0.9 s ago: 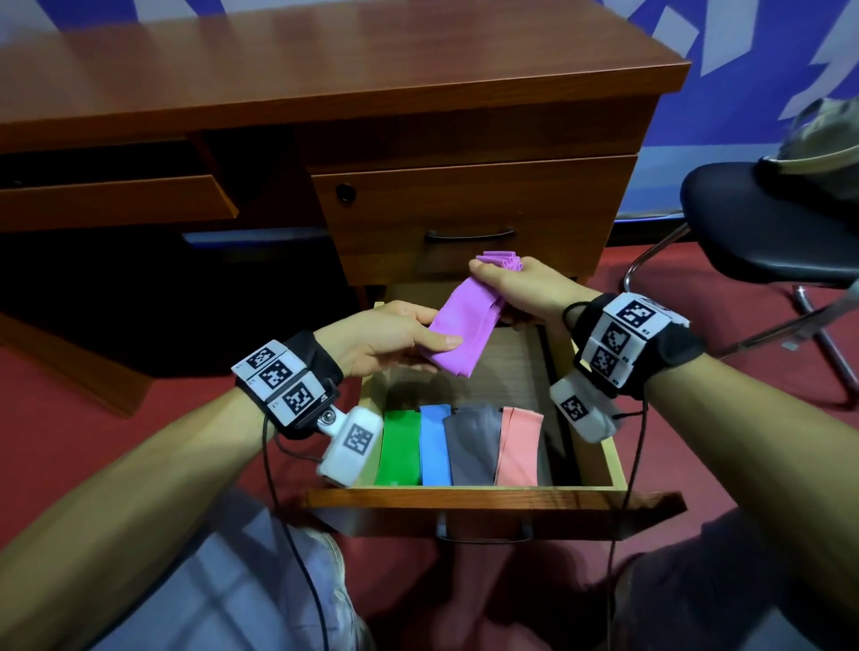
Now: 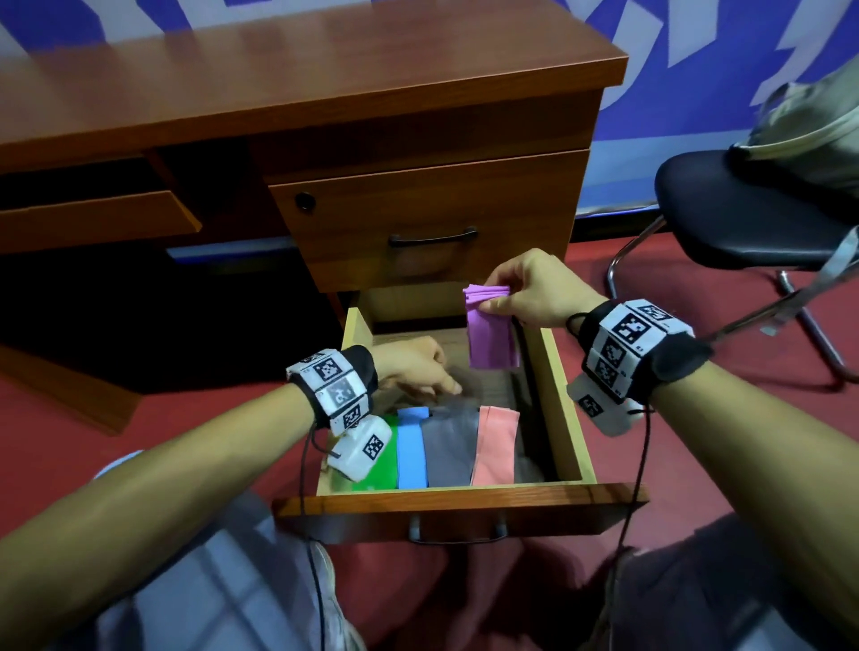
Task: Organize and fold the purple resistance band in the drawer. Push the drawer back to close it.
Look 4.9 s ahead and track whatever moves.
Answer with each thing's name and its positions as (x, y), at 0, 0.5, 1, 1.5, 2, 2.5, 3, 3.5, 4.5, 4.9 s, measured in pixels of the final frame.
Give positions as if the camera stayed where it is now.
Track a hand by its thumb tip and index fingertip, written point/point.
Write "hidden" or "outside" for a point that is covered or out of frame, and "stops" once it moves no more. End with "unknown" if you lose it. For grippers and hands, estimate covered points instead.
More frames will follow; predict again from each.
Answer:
purple resistance band: (490, 328) (530, 323) (531, 330) (498, 334) (419, 373) (378, 375) (372, 377) (373, 376) (342, 402) (342, 402)
left hand: (458, 391)/(449, 382) (493, 449)/(535, 438) (504, 430)/(522, 416) (489, 372)/(492, 354) (413, 400)/(417, 393) (383, 376)/(378, 356) (371, 389)/(375, 390) (367, 397)/(369, 396) (379, 491)/(382, 456) (374, 511)/(385, 483)
right hand: (481, 305)/(482, 302) (508, 302)/(513, 296) (508, 308)/(507, 301) (489, 301)/(495, 303) (426, 342)/(429, 345) (383, 350)/(388, 354) (389, 358)/(390, 355) (392, 363)/(391, 354) (418, 429)/(427, 414) (475, 522)/(470, 481)

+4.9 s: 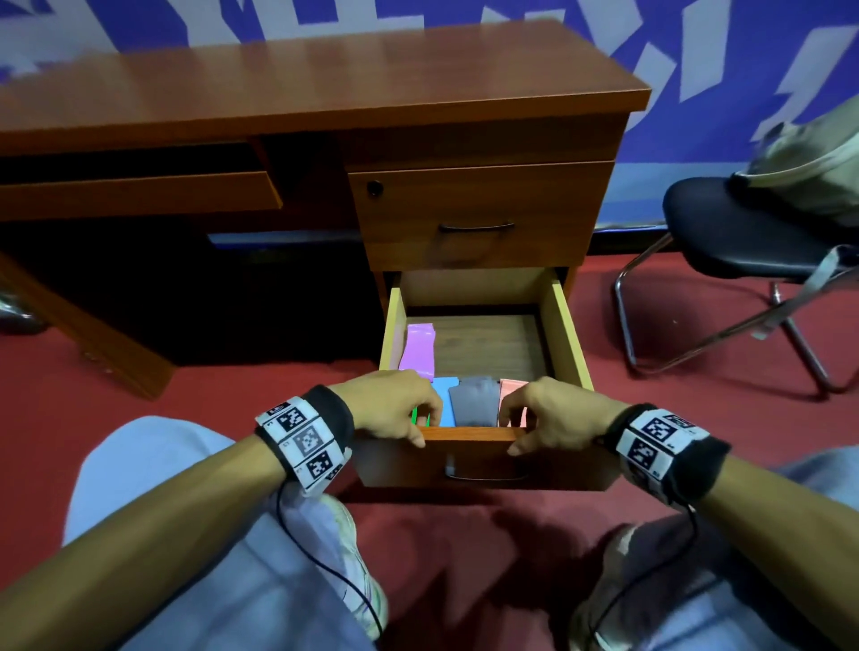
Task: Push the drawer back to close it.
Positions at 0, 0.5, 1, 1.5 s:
wooden desk drawer: (481, 409) (481, 390) (477, 358) (472, 316)
left hand: (426, 442)/(433, 423) (428, 407)/(425, 386) (431, 347)/(426, 296) (429, 303)/(448, 212)
right hand: (511, 455)/(505, 426) (504, 412)/(498, 376) (516, 349)/(511, 280) (509, 300)/(497, 220)

